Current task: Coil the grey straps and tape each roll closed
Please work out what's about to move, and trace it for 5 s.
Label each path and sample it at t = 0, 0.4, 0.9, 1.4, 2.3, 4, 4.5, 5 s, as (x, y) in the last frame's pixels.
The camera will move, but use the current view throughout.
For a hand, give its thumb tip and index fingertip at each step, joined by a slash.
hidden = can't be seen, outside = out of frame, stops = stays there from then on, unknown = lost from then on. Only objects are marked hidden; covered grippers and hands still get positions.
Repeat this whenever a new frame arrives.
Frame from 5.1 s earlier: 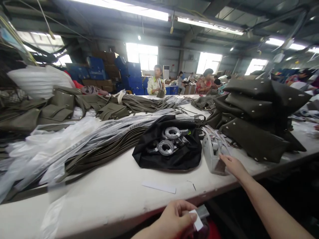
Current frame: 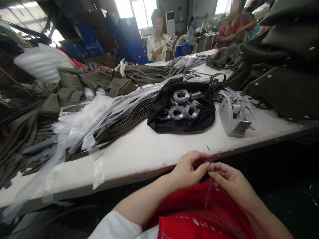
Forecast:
grey strap in clear sleeve: hidden hidden hidden hidden hidden hidden (200, 135) (219, 181)
white and brown paper strip: (210, 184) (210, 186) (211, 185) (212, 192) (206, 185) hidden (207, 147) (207, 147)
left hand: (209, 166)/(211, 160) (212, 171)/(216, 166) (209, 171)/(215, 169) (214, 162)/(216, 167) (209, 167)/(214, 167) unknown
right hand: (208, 172)/(207, 172) (209, 174)/(207, 174) (210, 173)/(210, 178) (214, 168)/(214, 179) (211, 168)/(211, 174) unknown

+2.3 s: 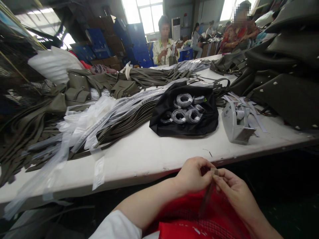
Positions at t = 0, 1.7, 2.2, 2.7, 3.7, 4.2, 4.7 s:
grey strap in clear sleeve: hidden hidden (202, 140) (222, 189) (223, 180) (244, 202) (234, 183)
white and brown paper strip: (207, 193) hidden (207, 152) stops

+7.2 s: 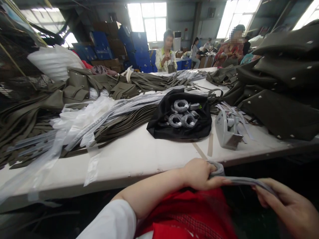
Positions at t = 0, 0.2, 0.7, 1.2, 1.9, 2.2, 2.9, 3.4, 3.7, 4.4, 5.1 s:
grey strap in clear sleeve: (223, 175) (224, 178) (216, 178) (219, 193) (212, 203) (194, 214) (196, 211) (196, 212) (196, 216) (194, 211) (195, 218)
white and brown paper strip: (200, 152) (200, 152) (200, 152) (200, 152) (200, 152) (200, 152) (197, 151) (204, 156) (219, 163) (208, 179) (193, 196)
left hand: (229, 182)/(209, 180) (224, 167)/(220, 189) (214, 165)/(214, 163) (215, 174)/(219, 174) (211, 182)/(215, 188) (199, 193)/(197, 202) (200, 194)/(201, 202) (200, 192)/(200, 203) (201, 189)/(202, 202) (198, 188)/(203, 198) (200, 193)/(202, 204)

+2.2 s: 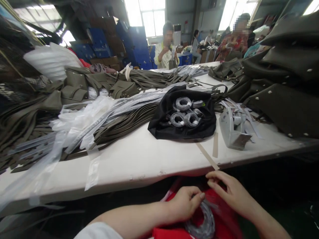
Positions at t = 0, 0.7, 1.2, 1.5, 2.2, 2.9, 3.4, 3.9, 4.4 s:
grey strap in clear sleeve: (200, 220) (202, 216) (202, 218) (203, 222) (201, 217) (202, 224) (204, 222) (204, 222) (209, 218)
white and brown paper strip: (207, 156) (203, 155) (212, 162) (230, 170) (217, 186) (202, 209) (202, 198) (201, 200) (200, 203)
left hand: (205, 197)/(203, 206) (206, 198)/(207, 206) (206, 197)/(206, 208) (207, 193)/(209, 206) (204, 192)/(210, 202) (207, 197)/(208, 209) (213, 210)/(208, 218) (208, 207)/(206, 214) (211, 216)/(204, 200)
right hand: (208, 182)/(207, 181) (214, 167)/(209, 162) (231, 168)/(226, 163) (232, 172)/(228, 168) (220, 188)/(219, 193) (206, 213)/(213, 225) (208, 193)/(213, 207) (203, 198)/(201, 201) (207, 207)/(207, 210)

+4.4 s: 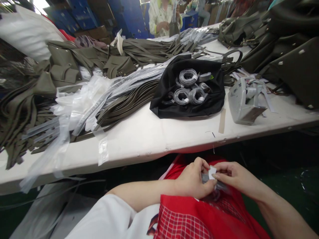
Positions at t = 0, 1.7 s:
right hand: (211, 176)/(210, 178) (259, 117)/(257, 121)

